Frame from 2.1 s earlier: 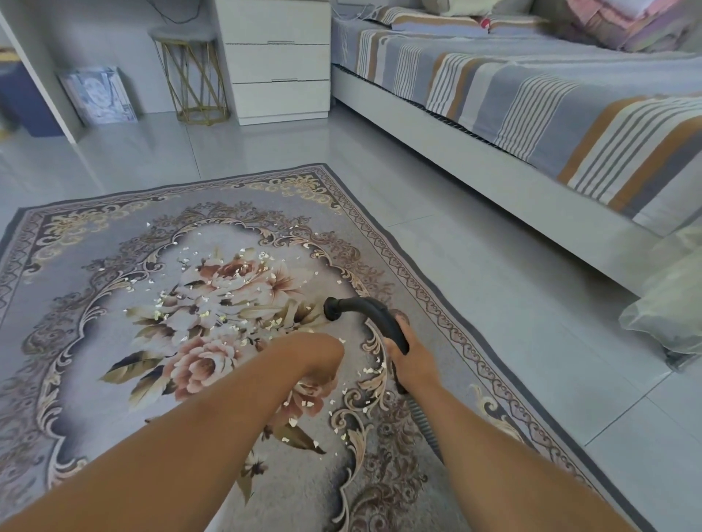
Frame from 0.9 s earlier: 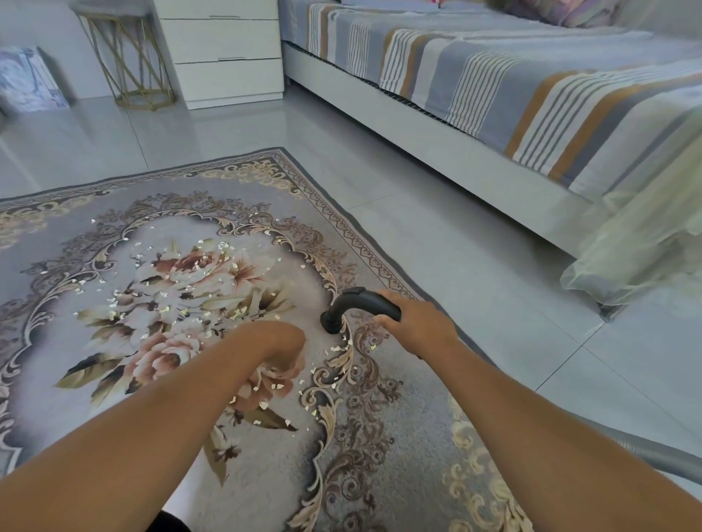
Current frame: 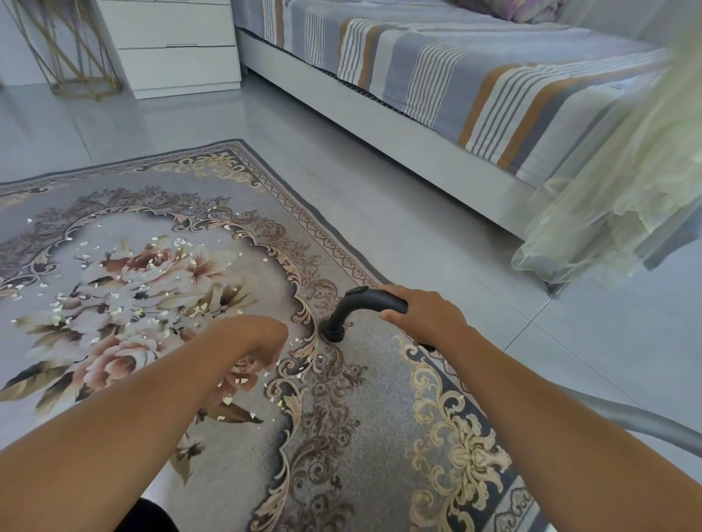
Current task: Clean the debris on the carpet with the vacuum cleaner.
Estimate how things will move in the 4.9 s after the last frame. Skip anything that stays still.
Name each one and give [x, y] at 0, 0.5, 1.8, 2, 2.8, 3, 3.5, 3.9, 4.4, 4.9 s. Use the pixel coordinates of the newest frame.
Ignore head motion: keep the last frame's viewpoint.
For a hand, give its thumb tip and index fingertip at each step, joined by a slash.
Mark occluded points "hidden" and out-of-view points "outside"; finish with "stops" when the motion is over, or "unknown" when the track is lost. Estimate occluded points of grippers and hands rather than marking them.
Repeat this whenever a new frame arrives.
black vacuum handle with nozzle and grey hose: [377, 299] [340, 311] [366, 355] [350, 357] [349, 344] [333, 342] [332, 359] [332, 326] [332, 324] [316, 344]
left hand: [262, 365]/[262, 362] [256, 357]/[252, 358] [258, 364]/[252, 361] [257, 361]/[252, 360] [247, 364]/[240, 360] [239, 361]/[234, 359] [237, 358]/[232, 360] [233, 355]/[230, 355] [233, 364]/[227, 362] [229, 364]/[226, 367]
right hand: [381, 307]/[379, 283] [343, 320]/[342, 294] [374, 374]/[373, 337] [356, 368]/[355, 338] [350, 355]/[350, 320] [336, 349]/[333, 314] [335, 371]/[330, 339] [332, 336]/[334, 313] [330, 334]/[333, 315] [315, 352]/[315, 338]

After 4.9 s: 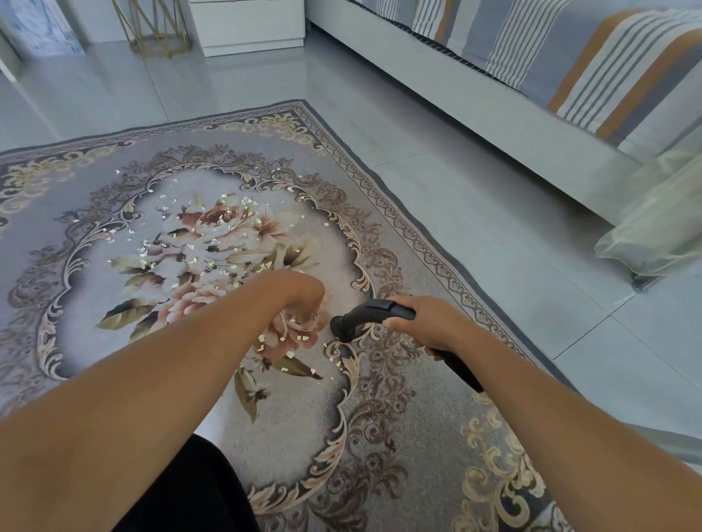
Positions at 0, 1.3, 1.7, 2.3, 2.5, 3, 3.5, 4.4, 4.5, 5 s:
black vacuum handle with nozzle and grey hose: [387, 310] [365, 346] [404, 324] [369, 313] [350, 318] [329, 315] [345, 344] [352, 290] [348, 280] [338, 271]
left hand: [302, 320]/[298, 322] [309, 325]/[303, 322] [306, 328]/[297, 326] [292, 314]/[288, 311] [292, 315]/[289, 313] [281, 312]/[275, 311] [283, 315]/[270, 311] [261, 304]/[258, 305] stops
right hand: [387, 318]/[385, 304] [370, 357]/[357, 331] [410, 335]/[397, 313] [373, 324]/[363, 303] [348, 330]/[344, 305] [329, 324]/[326, 303] [349, 351]/[339, 335] [352, 301]/[349, 282] [346, 289]/[348, 273] [336, 280]/[337, 264]

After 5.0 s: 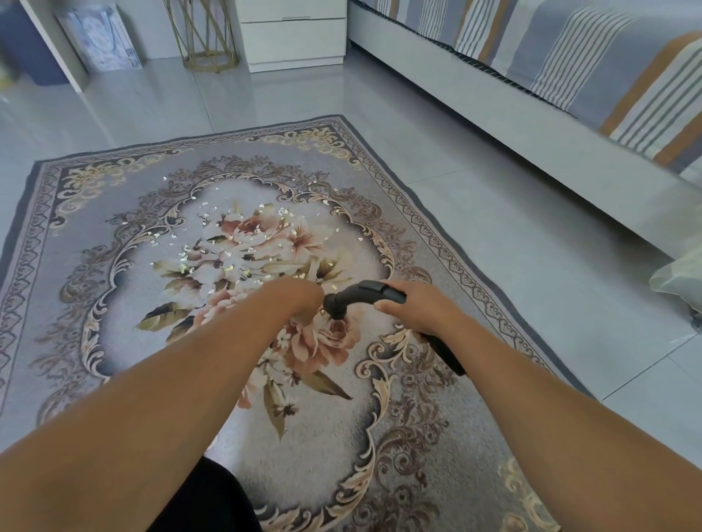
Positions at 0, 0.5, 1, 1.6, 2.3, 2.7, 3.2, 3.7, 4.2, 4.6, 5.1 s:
black vacuum handle with nozzle and grey hose: [380, 291] [379, 267] [365, 247] [352, 226] [360, 208] [363, 183] [356, 201] [374, 188] [388, 184] [394, 187] [373, 181]
left hand: [299, 317]/[299, 317] [293, 293]/[295, 288] [314, 265]/[310, 266] [280, 262]/[283, 268] [313, 255]/[314, 262] [319, 224]/[315, 235] [310, 214]/[302, 226] [318, 204]/[312, 208] [327, 196]/[323, 199] [318, 196]/[312, 197] [317, 188]/[309, 191]
right hand: [377, 300]/[378, 284] [377, 277]/[378, 263] [360, 253]/[365, 246] [349, 231]/[356, 223] [362, 212]/[365, 211] [366, 188]/[368, 187] [359, 206]/[355, 194] [375, 193]/[372, 180] [389, 188]/[386, 178] [395, 190]/[391, 184] [373, 184]/[372, 178]

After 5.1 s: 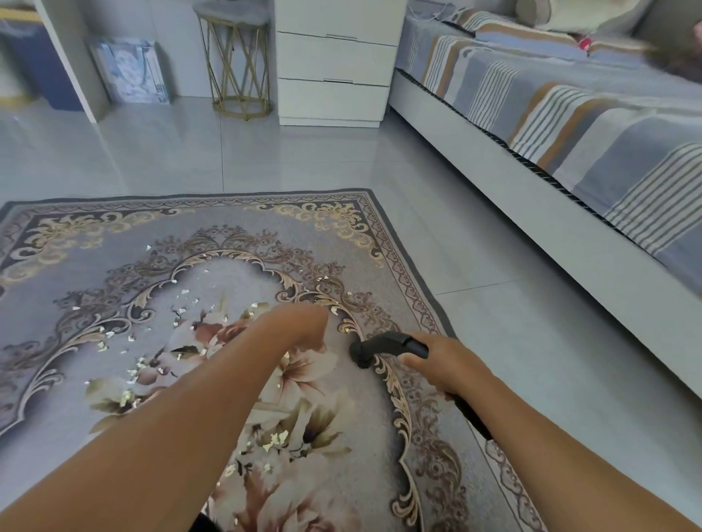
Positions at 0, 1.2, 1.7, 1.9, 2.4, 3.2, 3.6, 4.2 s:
black vacuum handle with nozzle and grey hose: [401, 343] [364, 316] [356, 298] [354, 314] [380, 269] [397, 288] [399, 252] [385, 249]
left hand: [321, 346]/[309, 346] [288, 325]/[276, 328] [302, 318]/[290, 319] [308, 309]/[304, 316] [320, 286]/[321, 289] [320, 306]/[319, 309] [313, 302]/[313, 304] [304, 294]/[301, 298]
right hand: [401, 352]/[401, 334] [361, 323]/[362, 311] [352, 306]/[358, 296] [352, 323]/[351, 307] [376, 274]/[382, 266] [397, 293]/[397, 285] [395, 257]/[400, 250] [381, 253]/[386, 256]

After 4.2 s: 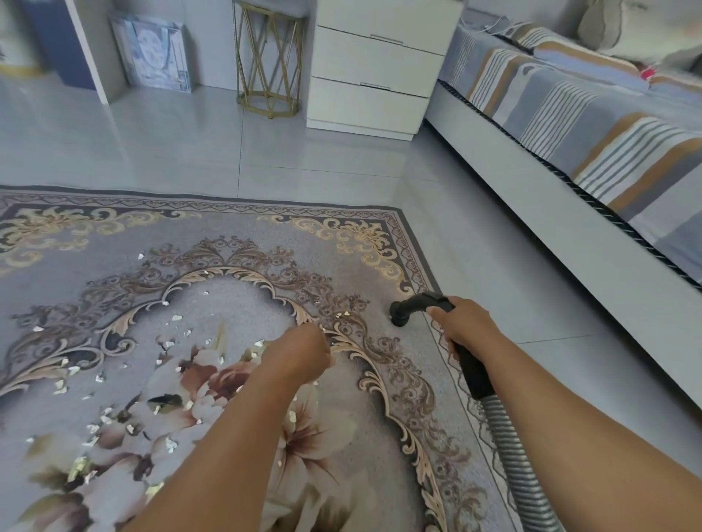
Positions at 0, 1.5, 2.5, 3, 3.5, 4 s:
black vacuum handle with nozzle and grey hose: [435, 302] [337, 339] [347, 322] [321, 335] [351, 353] [327, 345]
left hand: [329, 356]/[323, 360] [256, 352]/[246, 355] [239, 353]/[232, 354] [236, 352]/[230, 357] [247, 356]/[235, 360] [230, 354]/[226, 354]
right hand: [430, 307]/[434, 309] [335, 354]/[331, 325] [344, 330]/[350, 317] [316, 345]/[323, 334] [346, 364]/[353, 344] [322, 357]/[328, 347]

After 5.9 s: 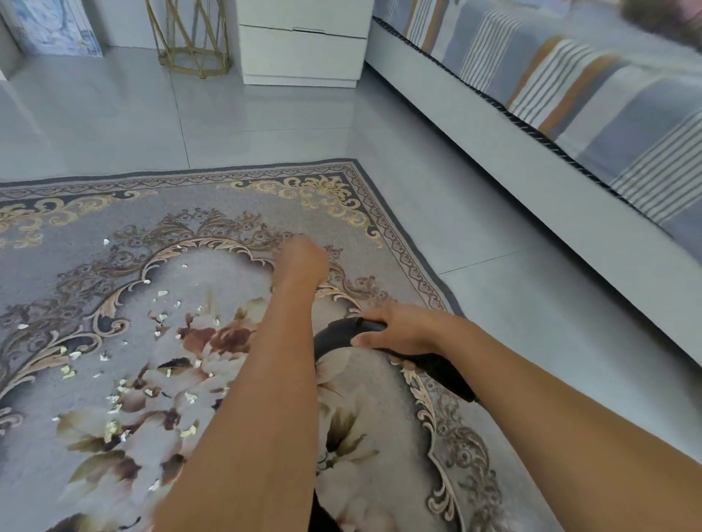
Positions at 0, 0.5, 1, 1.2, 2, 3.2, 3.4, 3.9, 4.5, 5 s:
black vacuum handle with nozzle and grey hose: [356, 328] [355, 319] [370, 326] [371, 361] [306, 370] [241, 405] [267, 417] [284, 423] [200, 412] [221, 463]
left hand: [313, 259]/[318, 261] [285, 285]/[292, 280] [288, 355]/[280, 352] [260, 438]/[247, 419] outside outside outside outside outside outside
right hand: [353, 336]/[357, 319] [350, 328]/[354, 311] [368, 339]/[375, 320] [376, 370]/[377, 348] [311, 384]/[323, 366] [238, 428]/[260, 381] [264, 441]/[284, 389] [281, 446]/[299, 407] [189, 430]/[230, 394] [208, 480]/[245, 421]

